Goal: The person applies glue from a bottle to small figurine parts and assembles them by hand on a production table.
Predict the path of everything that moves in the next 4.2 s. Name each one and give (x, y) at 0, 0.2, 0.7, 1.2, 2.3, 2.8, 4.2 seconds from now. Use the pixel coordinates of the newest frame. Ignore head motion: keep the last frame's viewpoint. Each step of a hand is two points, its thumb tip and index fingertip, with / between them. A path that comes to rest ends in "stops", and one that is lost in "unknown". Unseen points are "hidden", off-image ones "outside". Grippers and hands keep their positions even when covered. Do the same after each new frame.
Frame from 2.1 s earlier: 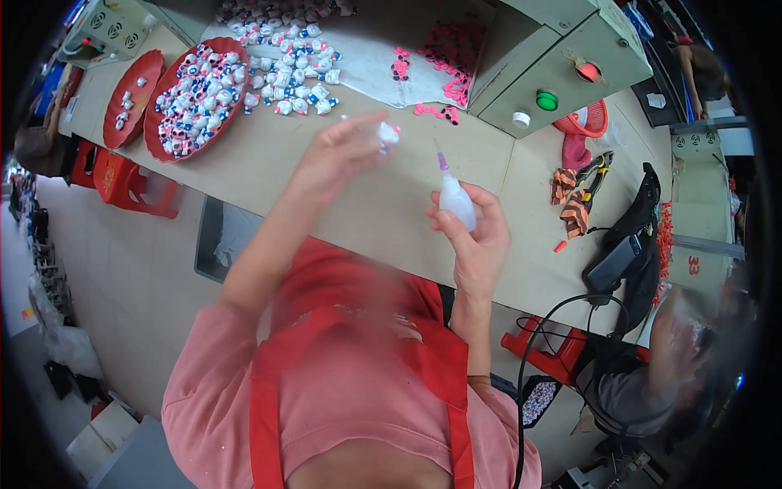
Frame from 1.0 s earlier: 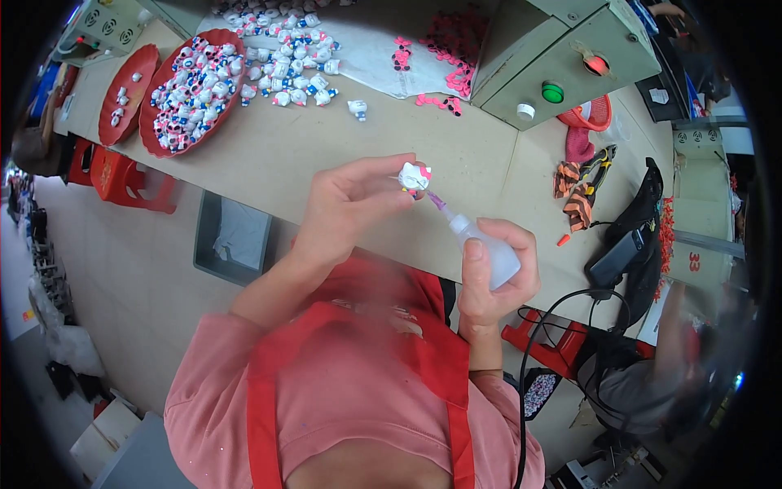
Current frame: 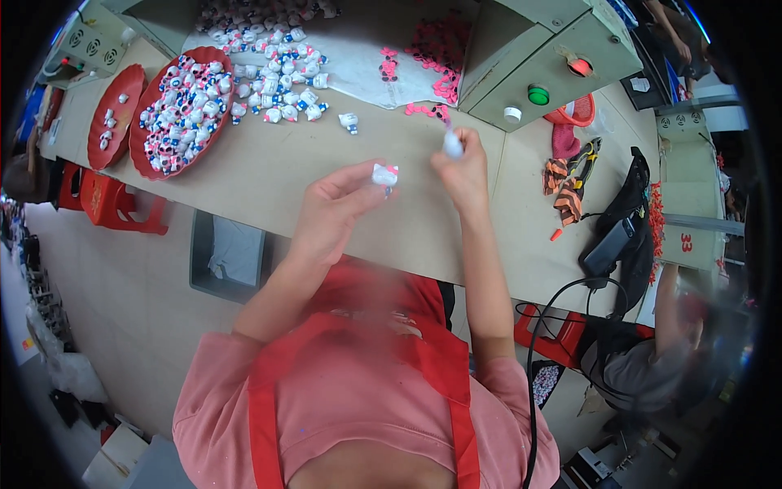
glue bottle with needle tip: (452, 143) (436, 109) (417, 151) (461, 204) (443, 209) (426, 187) (467, 256)
white cat figurine: (385, 177) (374, 176) (370, 180) (401, 185) (395, 197) hidden hidden
white cat figurine: (348, 122) (348, 122) (348, 122) (348, 122) (348, 122) (348, 122) (396, 192)
left hand: (375, 191)/(379, 163) (368, 192)/(372, 165) (365, 196)/(367, 168) (395, 203)/(395, 169) (382, 204)/(390, 182) (241, 104)/(232, 92) (394, 209)/(395, 170)
right hand: (433, 150)/(446, 134) (429, 119)/(441, 108) (421, 158)/(427, 146) (422, 203)/(424, 197) (402, 205)/(406, 199) (394, 187)/(398, 179) (448, 243)/(462, 226)

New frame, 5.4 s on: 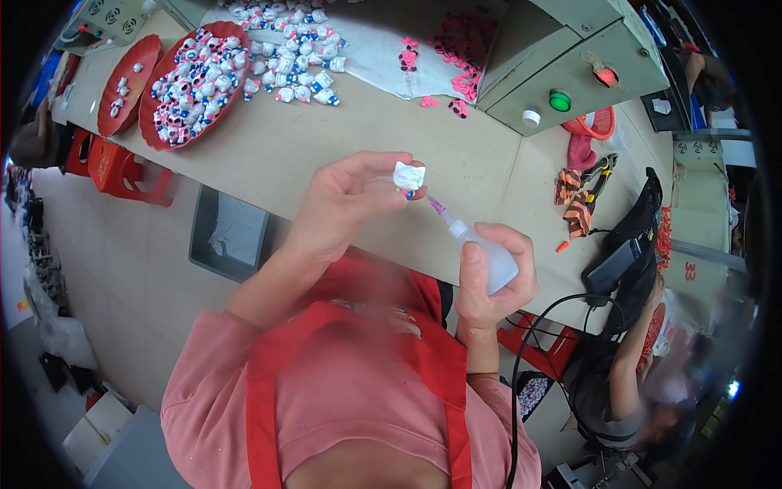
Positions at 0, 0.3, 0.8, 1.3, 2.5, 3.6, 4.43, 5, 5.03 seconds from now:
glue bottle with needle tip: (487, 258) (457, 182) (468, 127) (472, 166) (456, 197) (442, 191) (472, 246) stops
white cat figurine: (408, 178) (386, 158) (386, 162) (391, 166) (404, 183) hidden hidden hidden hidden
white cat figurine: (326, 97) (326, 97) (326, 97) (326, 97) (326, 97) (317, 101) (399, 172) stops
small pink and black part: (458, 109) (458, 109) (455, 112) (447, 154) (411, 189) hidden hidden hidden hidden
left hand: (401, 199)/(410, 159) (382, 177)/(386, 144) (379, 181)/(381, 149) (385, 183)/(387, 150) (395, 194)/(405, 171) (331, 110)/(325, 95) (394, 193)/(402, 151) stops
right hand: (468, 244)/(484, 230) (455, 183)/(459, 174) (459, 131)/(467, 118) (450, 164)/(449, 158) (415, 195)/(422, 181) (419, 195)/(429, 170) (449, 235)/(466, 215) stops

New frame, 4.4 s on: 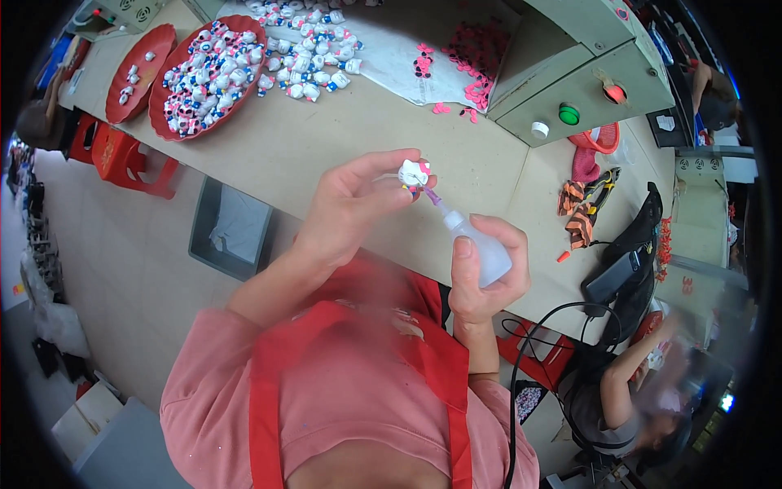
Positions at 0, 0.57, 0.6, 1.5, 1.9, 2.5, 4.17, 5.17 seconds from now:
glue bottle with needle tip: (481, 251) (486, 253) (486, 253) (465, 122) (466, 127) (466, 190) (428, 169) (510, 245)
white cat figurine: (414, 175) (415, 175) (415, 175) (385, 162) (386, 160) (402, 167) (190, 71) hidden
small pink and black part: hidden hidden hidden hidden (445, 124) (410, 176) hidden hidden
left hand: (407, 195)/(416, 154) (407, 190)/(417, 153) (407, 189)/(417, 153) (377, 175)/(385, 147) (377, 170)/(385, 142) (396, 180)/(402, 149) (211, 68)/(204, 57) (420, 183)/(423, 138)
right hand: (460, 238)/(477, 220) (465, 239)/(481, 222) (465, 240)/(481, 223) (443, 127)/(455, 120) (452, 125)/(460, 123) (426, 177)/(429, 170) (389, 166)/(394, 165) (499, 237)/(521, 214)

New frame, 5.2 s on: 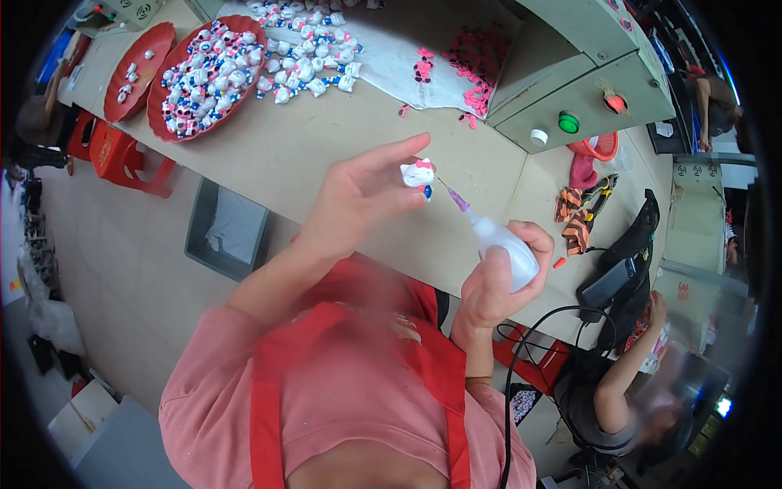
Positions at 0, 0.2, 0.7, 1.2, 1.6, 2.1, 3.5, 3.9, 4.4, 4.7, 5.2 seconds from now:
glue bottle with needle tip: (506, 253) (496, 264) (491, 256) (495, 259) (496, 260) (434, 123) (441, 197) (399, 167) (445, 204) (462, 205) (488, 260)
white cat figurine: (418, 175) (416, 175) (420, 177) (419, 179) (417, 180) (361, 163) (391, 183) (198, 88) hidden hidden hidden
white cat figurine: hidden hidden hidden hidden hidden hidden hidden hidden hidden (382, 143) (407, 169)
small pink and black part: (404, 110) (404, 110) (404, 110) (404, 110) (404, 110) (404, 110) (399, 184) hidden hidden hidden hidden
left hand: (417, 191)/(421, 145) (416, 199)/(418, 150) (418, 203)/(421, 159) (411, 203)/(418, 162) (408, 201)/(417, 163) (357, 181)/(359, 149) (383, 195)/(393, 170) (213, 98)/(209, 85) (317, 94)/(327, 79) (365, 133)/(377, 119) (405, 189)/(408, 146)
right hand: (495, 245)/(518, 222) (473, 253)/(497, 234) (468, 244)/(488, 228) (473, 247)/(489, 232) (475, 246)/(491, 230) (414, 132)/(424, 124) (402, 194)/(408, 184) (365, 163)/(363, 164) (418, 201)/(427, 186) (449, 213)/(469, 184) (466, 253)/(489, 230)

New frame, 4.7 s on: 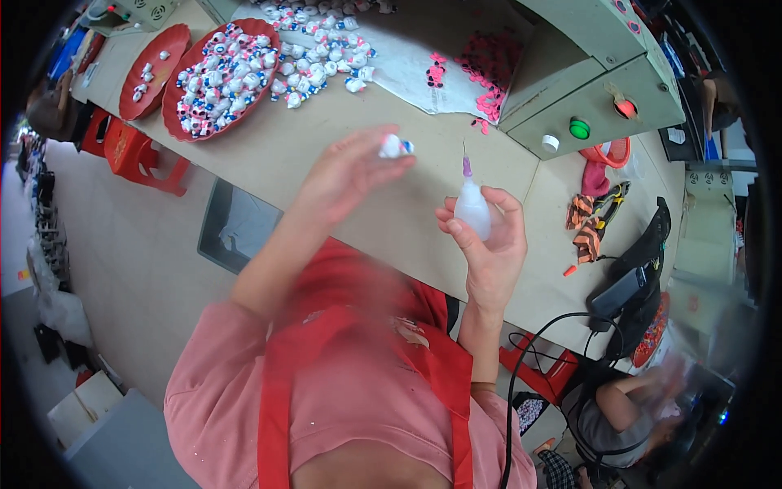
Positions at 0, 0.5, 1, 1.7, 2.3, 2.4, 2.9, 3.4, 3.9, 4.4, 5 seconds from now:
glue bottle with needle tip: (472, 210) (495, 266) (491, 255) (493, 261) (481, 216) (468, 175) (476, 174) (474, 214) (470, 206) (461, 208) (446, 187)
white cat figurine: (393, 147) (417, 173) (424, 179) (424, 183) (403, 168) (390, 163) (396, 171) (415, 180) (416, 183) (413, 184) (205, 63)
small pink and black part: hidden hidden hidden hidden hidden hidden (442, 160) (421, 196) (426, 185) (422, 187) hidden
left hand: (377, 136)/(388, 123) (415, 193)/(418, 150) (418, 202)/(421, 162) (412, 200)/(422, 167) (396, 188)/(405, 157) (386, 183)/(393, 153) (389, 189)/(392, 159) (409, 197)/(413, 165) (406, 197)/(415, 167) (401, 191)/(411, 167) (224, 67)/(221, 55)
right hand: (458, 217)/(479, 189) (473, 258)/(497, 236) (470, 240)/(488, 225) (474, 246)/(490, 230) (465, 204)/(473, 190) (463, 168)/(471, 157) (448, 164)/(450, 163) (433, 201)/(436, 192) (426, 196)/(434, 189) (421, 196)/(428, 188) (415, 175)/(414, 174)

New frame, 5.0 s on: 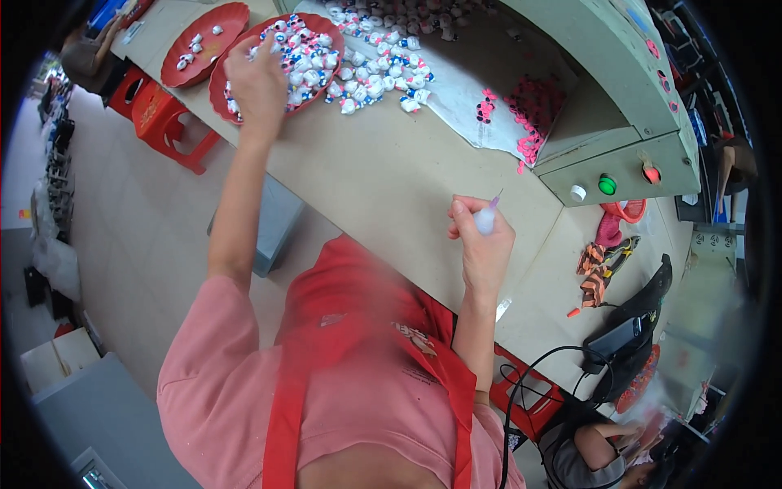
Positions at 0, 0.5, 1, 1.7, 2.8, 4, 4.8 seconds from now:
glue bottle with needle tip: (484, 220) (499, 241) (521, 293) (521, 301) (530, 97) (515, 227) (498, 248)
white cat figurine: hidden (381, 97) (473, 207) (469, 213) (415, 181) (442, 198) (452, 214)
small pink and black part: hidden hidden hidden hidden hidden (491, 208) (451, 226)
bunch of small pink parts: hidden hidden (542, 127) (542, 127) (549, 96) (506, 175) (506, 175)
left hand: (290, 56)/(289, 42) (389, 103)/(387, 87) (461, 222)/(474, 185) (460, 228)/(475, 192) (411, 193)/(419, 169) (435, 209)/(443, 184) (441, 227)/(456, 198)
right hand: (458, 203)/(456, 202) (476, 235)/(498, 215) (509, 281)/(533, 264) (502, 288)/(519, 277) (519, 105)/(527, 97) (494, 218)/(496, 214) (461, 235)/(468, 231)

